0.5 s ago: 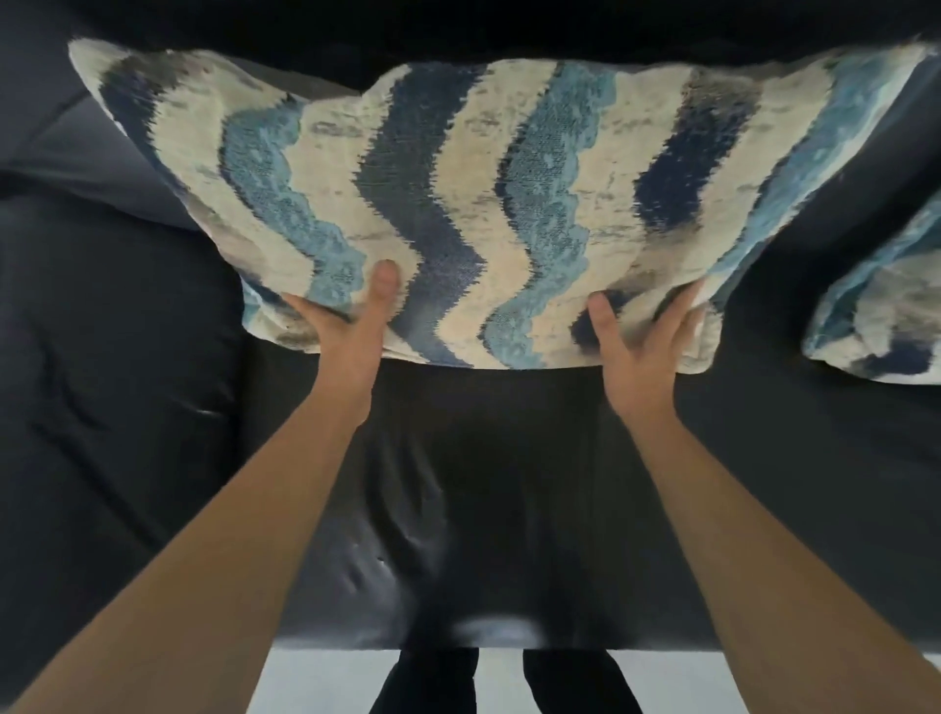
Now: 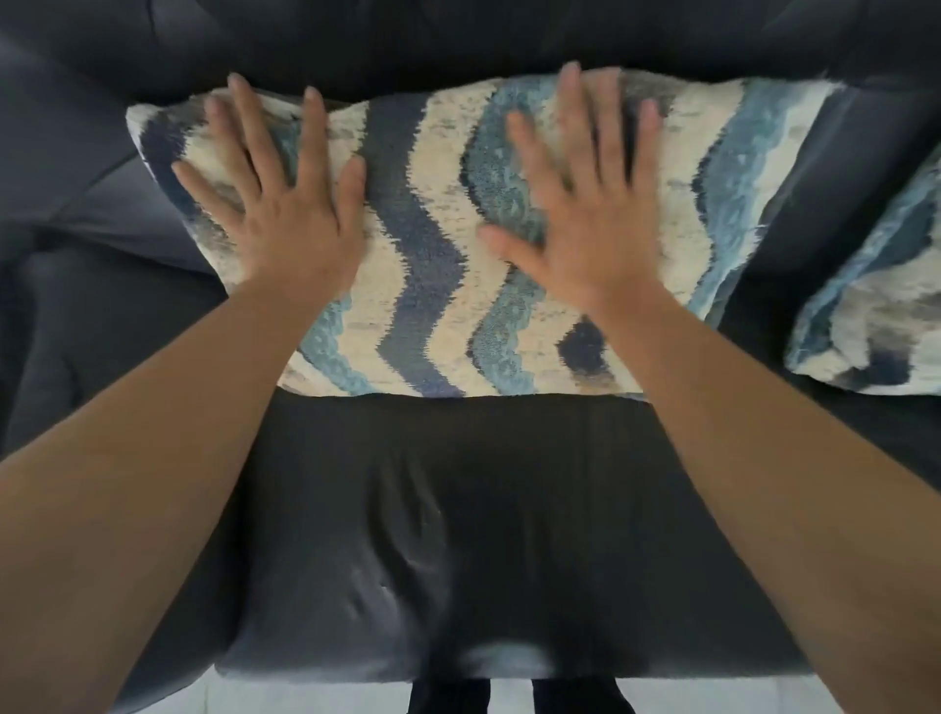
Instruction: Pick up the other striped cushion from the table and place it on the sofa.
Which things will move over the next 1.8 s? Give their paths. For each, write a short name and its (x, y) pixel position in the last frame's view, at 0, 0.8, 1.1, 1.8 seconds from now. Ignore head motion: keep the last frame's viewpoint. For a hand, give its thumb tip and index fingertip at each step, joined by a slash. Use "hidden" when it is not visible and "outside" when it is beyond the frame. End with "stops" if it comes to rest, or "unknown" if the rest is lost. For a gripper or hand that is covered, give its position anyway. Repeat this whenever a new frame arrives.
left hand: (351, 155)/(308, 89) (339, 297)/(275, 306) (283, 299)/(275, 327) (401, 287)/(309, 261)
right hand: (486, 225)/(521, 112) (561, 306)/(653, 285) (594, 295)/(674, 309) (531, 290)/(640, 245)

